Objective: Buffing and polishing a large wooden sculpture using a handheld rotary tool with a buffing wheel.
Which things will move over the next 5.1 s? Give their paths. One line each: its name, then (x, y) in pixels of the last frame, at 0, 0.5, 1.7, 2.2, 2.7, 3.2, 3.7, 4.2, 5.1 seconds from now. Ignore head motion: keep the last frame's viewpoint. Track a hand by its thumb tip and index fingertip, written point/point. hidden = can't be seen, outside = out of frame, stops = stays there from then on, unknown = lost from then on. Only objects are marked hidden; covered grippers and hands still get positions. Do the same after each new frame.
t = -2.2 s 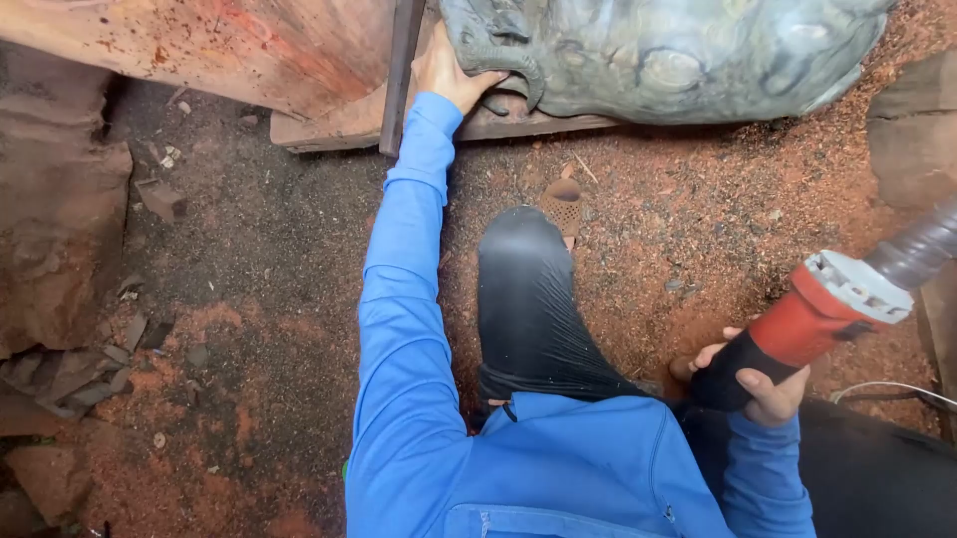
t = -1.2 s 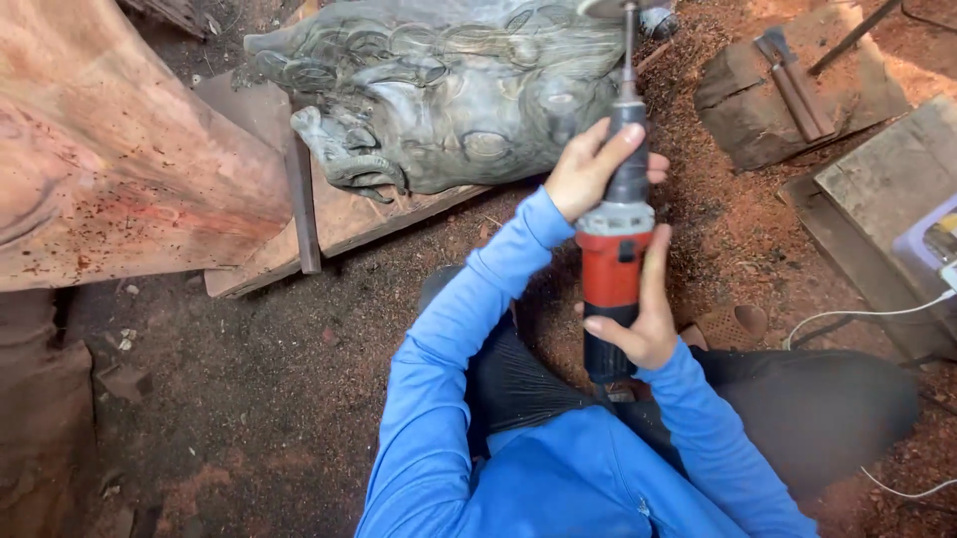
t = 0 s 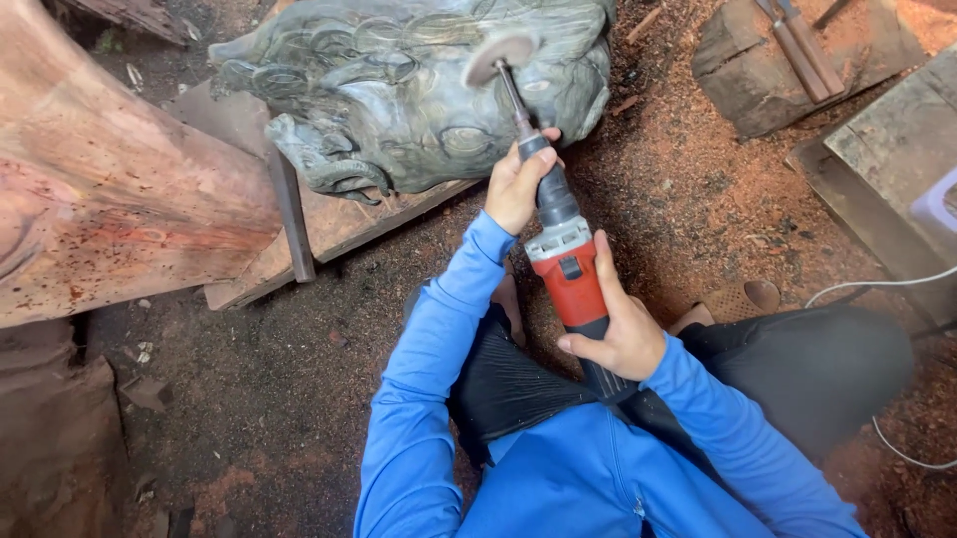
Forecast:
red and black rotary grinder with buffing wheel: (561, 245) (596, 232) (609, 253) (645, 248) (655, 265) (699, 233) (698, 241) (681, 271) (654, 266)
left hand: (555, 156)/(568, 161) (565, 143)/(576, 132) (564, 181)/(580, 162) (642, 156)/(647, 161) (635, 181)/(644, 184) (672, 156)/(678, 157) (658, 181)/(667, 174) (633, 220)/(642, 218) (598, 197)/(614, 194)
right hand: (558, 346)/(602, 231) (622, 338)/(636, 203) (658, 348)/(650, 233) (632, 336)/(687, 231) (666, 359)/(694, 247) (717, 321)/(738, 210) (732, 314)/(725, 219) (779, 308)/(767, 253) (766, 232)/(778, 161)

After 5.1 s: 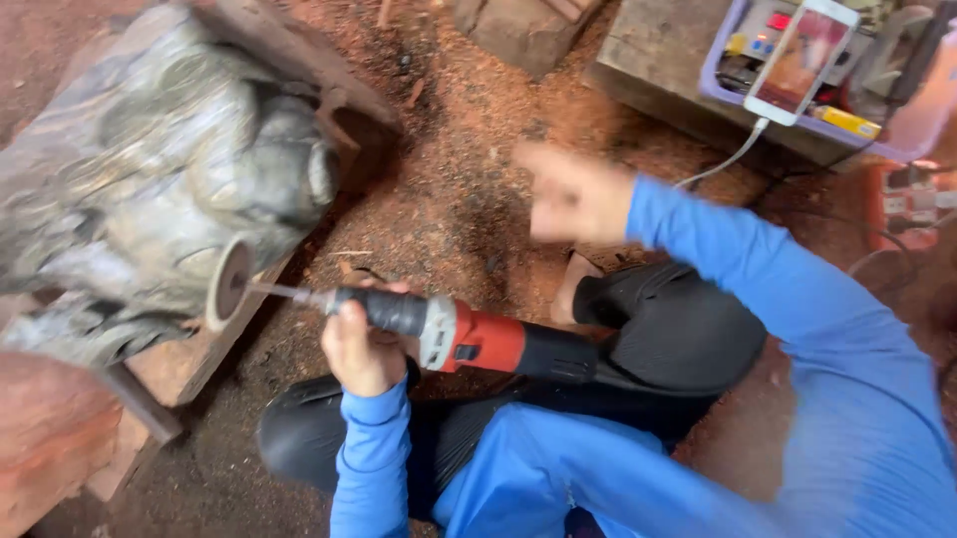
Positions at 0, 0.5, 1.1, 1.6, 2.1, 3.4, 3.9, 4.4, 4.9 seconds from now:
red and black rotary grinder with buffing wheel: (443, 335) (481, 300) (507, 279) (426, 360) (475, 360) (495, 353) (468, 386) (429, 336) (411, 337)
grey-green carved wooden sculpture: (157, 194) (157, 194) (204, 206) (131, 210) stops
left hand: (340, 307)/(368, 282) (151, 333)/(101, 352) (53, 324)/(19, 358) (332, 343)/(354, 286) (388, 328)/(416, 295) (446, 334)/(442, 288) (393, 387)/(418, 346) (347, 360)/(353, 307) (284, 337)/(307, 316)
right hand: (547, 227)/(523, 150) (504, 349)/(469, 269) (522, 327)/(500, 248) (429, 407)/(437, 270) (769, 118)/(796, 77) (486, 375)/(454, 334) (481, 390)/(412, 339) (473, 375)/(438, 292) (483, 349)/(461, 323)

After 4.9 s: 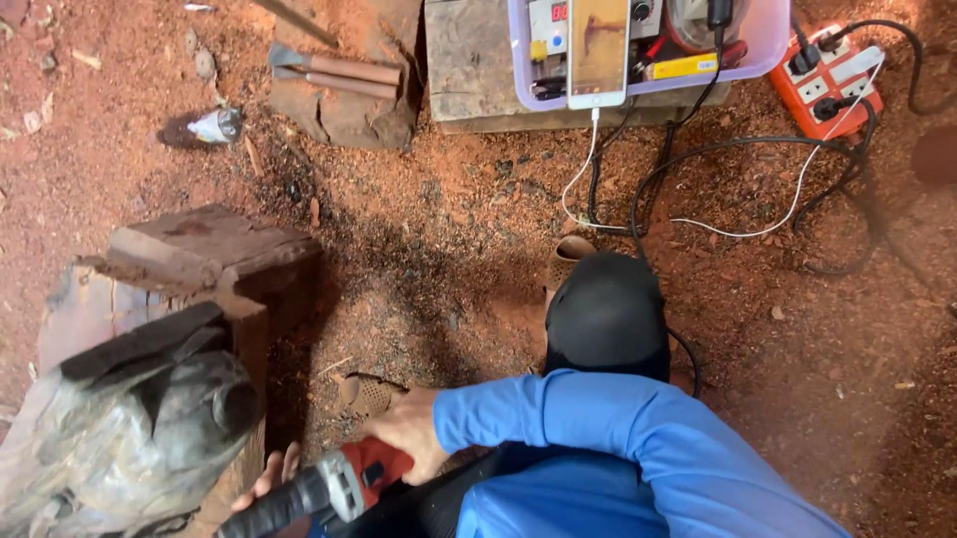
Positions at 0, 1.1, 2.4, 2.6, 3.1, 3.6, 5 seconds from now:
red and black rotary grinder with buffing wheel: (344, 483) (355, 424) (373, 403) (372, 402) (373, 369) (366, 357) (358, 368)
left hand: (234, 525)/(241, 504) (284, 429)/(281, 402) (298, 409)/(303, 383) (300, 408)/(302, 381) (314, 388)/(307, 367) (312, 379)/(302, 364) (296, 391)/(292, 370)
right hand: (411, 471)/(385, 452) (398, 440)/(332, 391) (419, 418)/(359, 367) (420, 415)/(358, 366) (408, 377)/(349, 337) (404, 357)/(343, 323) (398, 363)/(334, 335)

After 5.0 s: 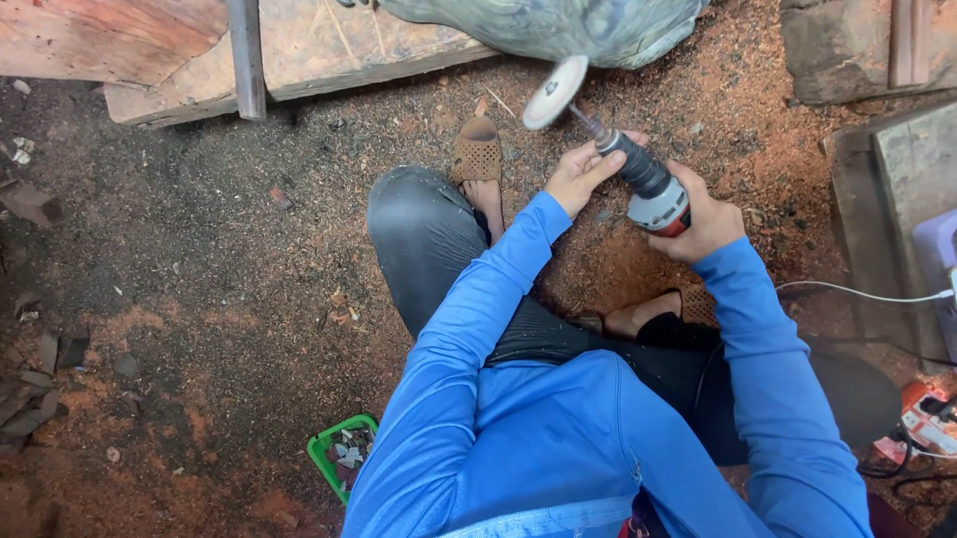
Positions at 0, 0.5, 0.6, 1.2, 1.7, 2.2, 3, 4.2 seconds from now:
red and black rotary grinder with buffing wheel: (658, 205) (653, 228) (650, 222) (658, 226) (658, 228) (657, 228) (634, 215) (631, 179)
left hand: (625, 150)/(638, 132) (619, 160)/(645, 147) (610, 147)/(641, 137) (629, 152)/(654, 140) (625, 154)/(653, 145) (627, 155)/(653, 145) (602, 139)/(631, 122) (614, 53)/(642, 61)
right hand: (647, 235)/(671, 160) (654, 270)/(665, 187) (646, 266)/(658, 178) (647, 266)/(669, 184) (648, 264)/(669, 185) (651, 268)/(668, 185) (629, 247)/(648, 166) (607, 232)/(660, 113)

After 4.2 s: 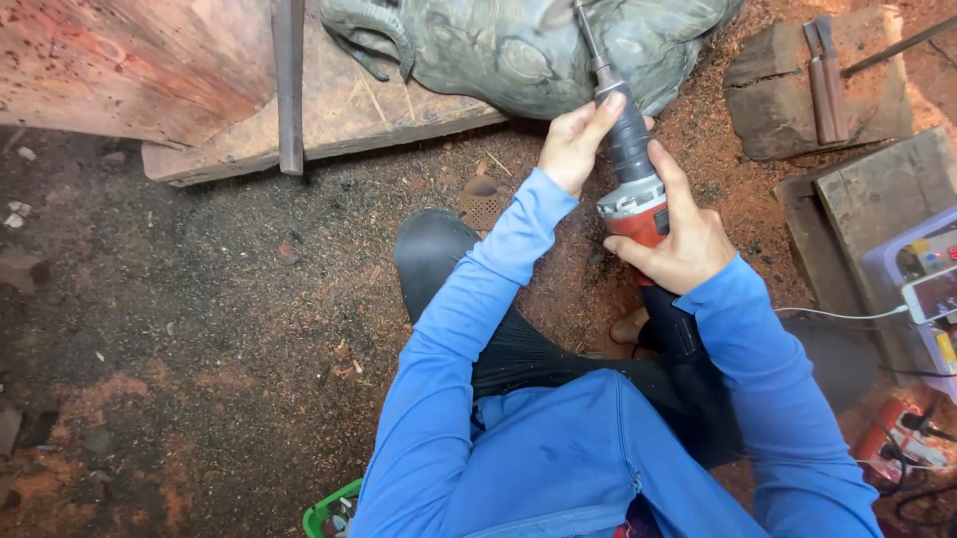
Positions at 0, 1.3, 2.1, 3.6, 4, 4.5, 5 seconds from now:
red and black rotary grinder with buffing wheel: (636, 203) (601, 254) (654, 257) (615, 221) (616, 216) (661, 200) (690, 189)
left hand: (614, 103)/(634, 111) (566, 152)/(595, 163) (614, 169)/(646, 172) (634, 107)/(642, 117) (614, 103)/(622, 112) (626, 95)/(648, 107) (621, 95)/(657, 100)
right hand: (619, 248)/(658, 146) (768, 249)/(771, 240) (940, 224)/(949, 226) (587, 255)/(654, 171) (585, 257)/(640, 154) (653, 251)/(672, 143) (693, 247)/(689, 127)

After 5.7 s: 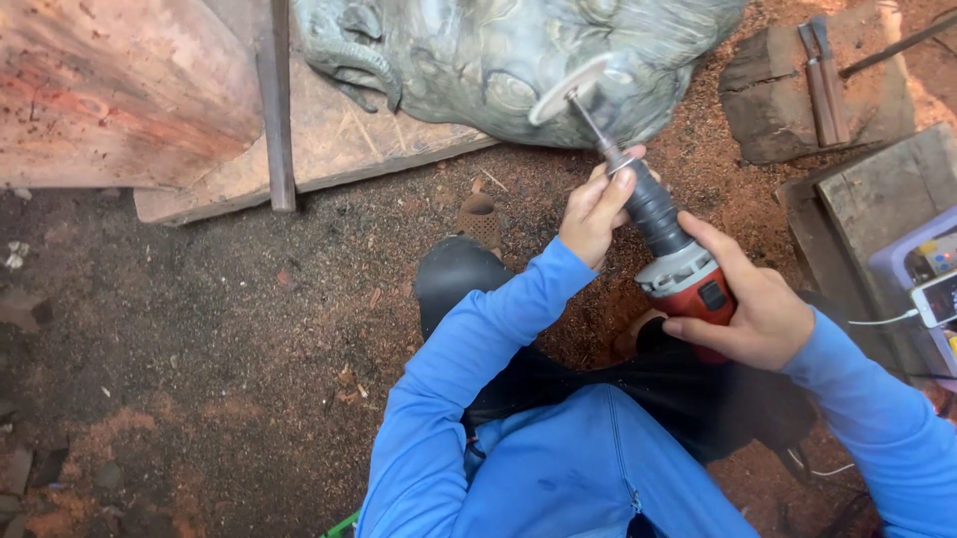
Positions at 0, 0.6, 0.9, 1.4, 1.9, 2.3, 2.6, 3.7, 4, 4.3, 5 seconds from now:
red and black rotary grinder with buffing wheel: (679, 273) (626, 250) (625, 259) (609, 246) (637, 201) (664, 226) (672, 226) (672, 254) (674, 242) (644, 244) (676, 251)
left hand: (628, 179)/(643, 153) (615, 136)/(637, 140) (653, 155)/(658, 157) (617, 133)/(629, 153) (576, 84)/(617, 88) (614, 107)/(651, 111) (625, 111)/(662, 116) (722, 149)/(703, 146) (730, 127)/(714, 129) (703, 124)/(697, 126) (741, 149)/(711, 139)
right hand: (679, 336)/(687, 218) (601, 297)/(654, 194) (592, 296)/(664, 215) (583, 285)/(648, 195) (674, 362)/(701, 250) (698, 386)/(729, 276) (702, 387)/(732, 277) (627, 388)/(691, 307) (612, 379)/(698, 301) (582, 379)/(660, 303) (617, 388)/(690, 311)

